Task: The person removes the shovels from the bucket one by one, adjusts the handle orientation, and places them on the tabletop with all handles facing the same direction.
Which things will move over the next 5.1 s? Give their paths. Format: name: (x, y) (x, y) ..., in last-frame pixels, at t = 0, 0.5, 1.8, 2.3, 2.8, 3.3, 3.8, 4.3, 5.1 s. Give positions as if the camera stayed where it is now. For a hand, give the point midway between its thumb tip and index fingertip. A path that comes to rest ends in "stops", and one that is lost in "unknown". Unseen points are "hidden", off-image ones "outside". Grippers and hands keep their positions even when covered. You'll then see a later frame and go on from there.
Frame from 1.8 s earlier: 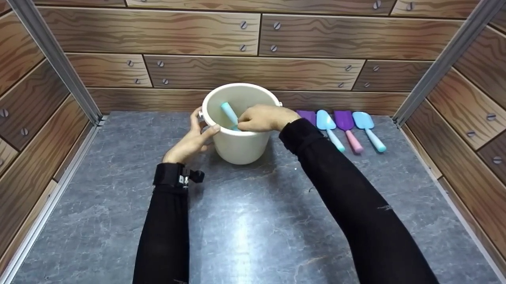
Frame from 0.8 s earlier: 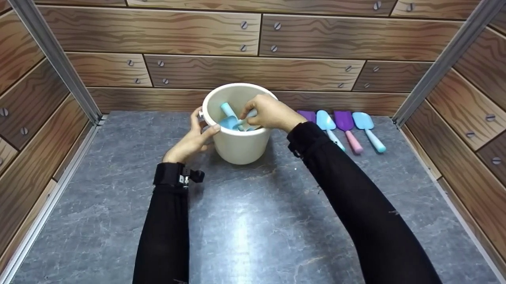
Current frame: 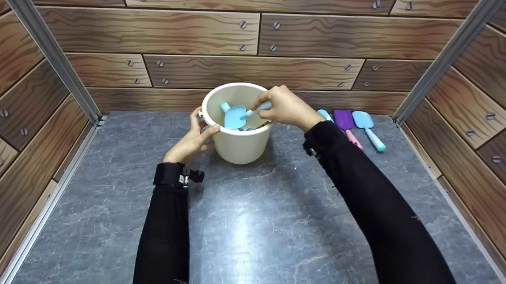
light blue shovel: (244, 114) (256, 108) (287, 87) (298, 83) (304, 85) (304, 95) (302, 105) (298, 116) (294, 125)
right hand: (265, 117) (274, 112) (299, 84) (310, 81) (314, 85) (313, 94) (309, 104) (307, 113) (302, 124)

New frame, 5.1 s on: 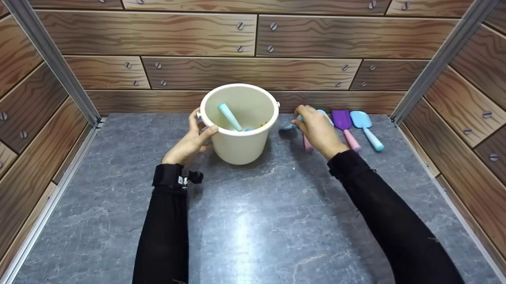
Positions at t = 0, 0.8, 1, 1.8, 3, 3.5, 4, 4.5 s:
left hand: (220, 121) (220, 122) (219, 122) (219, 122) (225, 124) (221, 121) (215, 112) (247, 113)
right hand: (300, 124) (295, 138) (295, 145) (290, 154) (288, 117) stops

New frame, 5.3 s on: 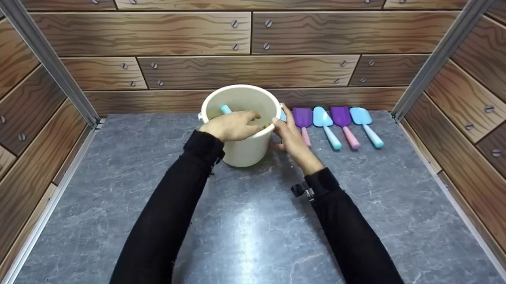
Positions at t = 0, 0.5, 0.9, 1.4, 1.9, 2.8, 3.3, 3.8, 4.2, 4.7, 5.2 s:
green shovel with wooden handle: (265, 127) (264, 128) (262, 127) (259, 127) (254, 123) (237, 123) (233, 116) (228, 103) (222, 90) (207, 82) (196, 84)
left hand: (270, 125) (273, 132) (269, 136) (265, 138) (264, 134) (251, 119) (244, 108) (238, 97) (230, 91) (214, 88) (199, 91)

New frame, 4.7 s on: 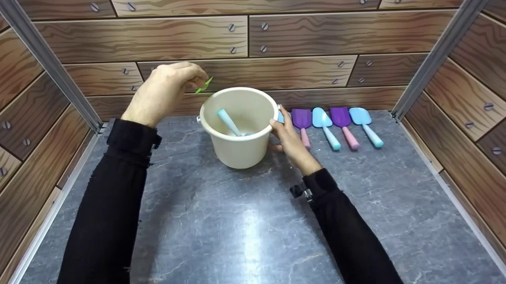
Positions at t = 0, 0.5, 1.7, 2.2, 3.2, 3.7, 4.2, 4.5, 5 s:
green shovel with wooden handle: (203, 85) (194, 87) (187, 119) (187, 129) (192, 126) (188, 127) (194, 128) stops
left hand: (211, 91) (196, 94) (189, 121) (191, 130) (197, 139) (195, 143) (200, 149) stops

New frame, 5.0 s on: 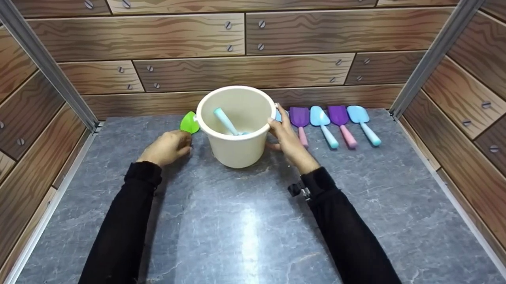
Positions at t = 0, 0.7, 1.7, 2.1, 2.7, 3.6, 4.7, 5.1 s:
light blue shovel: (228, 124) (228, 124) (228, 124) (228, 124) (234, 131) (230, 133) (238, 130) (241, 125)
left hand: (200, 149) (196, 121) (225, 113) (238, 119) (241, 127) (229, 134) (235, 130) (239, 125)

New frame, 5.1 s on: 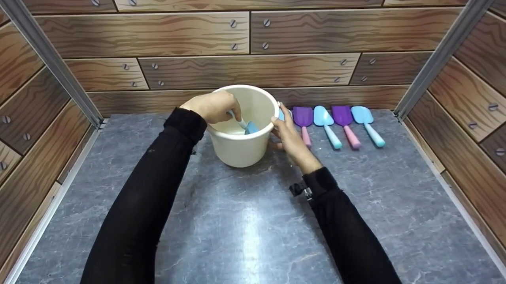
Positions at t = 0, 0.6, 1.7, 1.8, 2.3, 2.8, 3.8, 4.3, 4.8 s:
light blue shovel: (244, 124) (246, 115) (234, 93) (232, 89) (215, 77) (197, 75) (170, 96) (165, 109) (162, 120)
left hand: (242, 124) (242, 115) (227, 102) (226, 100) (208, 90) (192, 91) (172, 111) (168, 121) (165, 130)

